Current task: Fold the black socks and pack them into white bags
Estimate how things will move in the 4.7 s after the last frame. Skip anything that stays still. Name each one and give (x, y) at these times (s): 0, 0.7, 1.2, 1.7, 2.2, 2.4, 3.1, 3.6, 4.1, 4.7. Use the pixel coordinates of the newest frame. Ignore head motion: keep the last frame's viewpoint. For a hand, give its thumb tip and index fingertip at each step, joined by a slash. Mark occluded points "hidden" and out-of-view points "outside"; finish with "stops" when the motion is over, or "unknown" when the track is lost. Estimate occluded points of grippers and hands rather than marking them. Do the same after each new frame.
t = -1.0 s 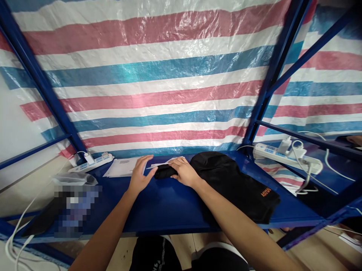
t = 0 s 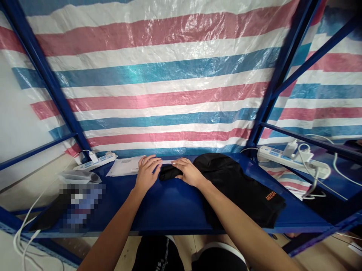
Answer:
black sock: (170, 172) (176, 167) (175, 169) (187, 150) (176, 158) (173, 162) (174, 172) (174, 169) (175, 167) hidden
translucent white bag: (166, 161) (163, 160) (164, 161) (157, 159) (166, 169) (168, 169) (175, 178) (170, 167) (173, 169) (169, 165)
left hand: (160, 165)/(163, 161) (153, 163)/(156, 163) (156, 166)/(160, 163) (147, 164)/(152, 158) (160, 171)/(166, 157) (161, 172)/(166, 157) (169, 178)/(177, 160) (168, 178)/(177, 161) (164, 173)/(166, 170) (158, 165)/(160, 166)
right hand: (177, 177)/(170, 165) (181, 170)/(176, 161) (181, 172)/(174, 163) (187, 156)/(191, 149) (175, 168)/(176, 159) (176, 171)/(175, 162) (178, 165)/(174, 161) (172, 167)/(170, 164) (178, 166)/(174, 163) (178, 163)/(176, 163)

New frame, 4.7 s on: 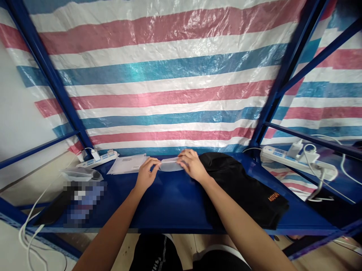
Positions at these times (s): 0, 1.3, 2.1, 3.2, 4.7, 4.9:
translucent white bag: (170, 164) (100, 162) (92, 165) stops
black sock: hidden hidden (239, 184) (161, 190) (166, 211) (168, 193)
left hand: (159, 164)/(161, 165) (92, 159)/(93, 161) (117, 181)/(126, 178) (132, 209)/(137, 202) (146, 239)/(167, 234) (162, 191)/(165, 185)
right hand: (179, 162)/(177, 162) (175, 166)/(174, 166) (201, 160)/(197, 158) (194, 197)/(193, 195) (159, 197)/(155, 183) (169, 168)/(165, 175)

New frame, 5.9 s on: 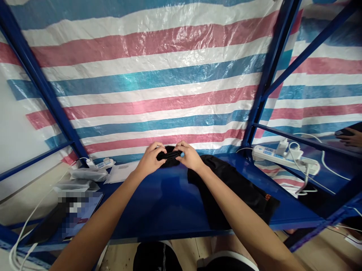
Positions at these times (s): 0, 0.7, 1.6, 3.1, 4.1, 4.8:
black sock: (170, 156) (168, 171) (166, 171) (170, 177) (172, 172) (169, 175)
translucent white bag: hidden hidden hidden (128, 172) (137, 167) (160, 168)
left hand: (165, 159)/(167, 155) (166, 181)/(167, 176) (164, 174)/(166, 168) (166, 173)/(166, 172) (141, 168)/(145, 163) (155, 169)/(157, 167)
right hand: (175, 157)/(173, 153) (174, 179)/(171, 170) (172, 179)/(166, 175) (173, 173)/(169, 168) (178, 174)/(174, 169) (174, 177)/(171, 170)

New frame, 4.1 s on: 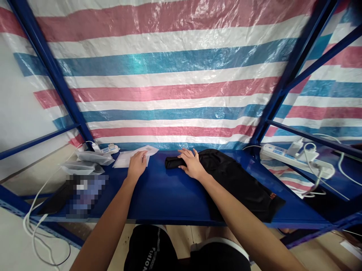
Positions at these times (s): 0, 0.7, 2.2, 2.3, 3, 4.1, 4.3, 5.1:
black sock: (175, 163) (173, 165) (179, 162) (179, 162) (191, 144) (174, 160) (174, 161) hidden
translucent white bag: (141, 154) (164, 157) (164, 156) (164, 156) (159, 155) (173, 166) (174, 167) (175, 157)
left hand: (145, 156)/(148, 151) (159, 157)/(161, 156) (153, 158)/(157, 155) (156, 160)/(160, 156) (149, 158)/(155, 152) (167, 168)/(174, 154) (167, 169)/(175, 154) (171, 168)/(178, 156)
right hand: (181, 165)/(178, 159) (177, 167)/(175, 160) (183, 166)/(180, 157) (183, 166)/(180, 157) (191, 149)/(197, 140) (181, 160)/(178, 157) (180, 159)/(177, 158) (173, 163)/(170, 159)

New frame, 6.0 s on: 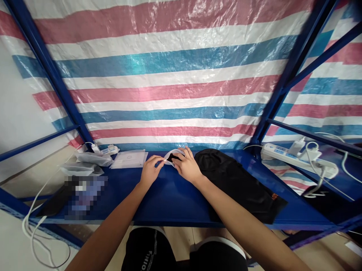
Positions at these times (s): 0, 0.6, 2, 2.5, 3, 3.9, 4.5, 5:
black sock: (175, 159) hidden (167, 168) (168, 170) stops
translucent white bag: (173, 158) (172, 160) (164, 170) stops
white earbud case: (80, 187) (80, 187) (80, 187) (86, 183) (85, 182) (149, 198) (155, 199) (154, 207)
white earbud: hidden hidden hidden hidden hidden hidden (153, 202) (136, 198)
left hand: (165, 161)/(166, 160) (161, 159)/(162, 160) (72, 191)/(80, 182) (85, 183)/(88, 181) (85, 187)/(86, 182) (147, 201)/(147, 203) (151, 207)/(154, 200) (134, 200)/(132, 193)
right hand: (175, 162)/(170, 160) (181, 156)/(178, 156) (178, 173)/(180, 170) (178, 176)/(181, 171) (178, 177)/(180, 171) (157, 208)/(158, 201) (152, 209)/(154, 192) (148, 223)/(152, 195)

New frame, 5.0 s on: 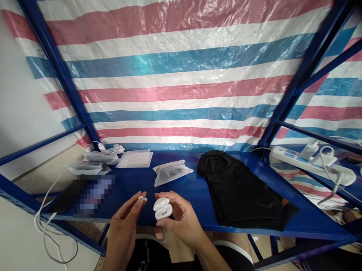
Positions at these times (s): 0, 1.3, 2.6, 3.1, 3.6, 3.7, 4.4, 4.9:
white earbud case: (163, 209) (170, 202) (171, 204) (172, 205) (168, 203) (166, 203) (139, 195) (90, 182)
right hand: (157, 224)/(160, 196) (167, 219)/(166, 197) (169, 221)/(168, 199) (169, 222)/(167, 199) (166, 219)/(164, 195) (163, 219)/(162, 194) (156, 208)/(156, 187) (167, 192)/(165, 183)

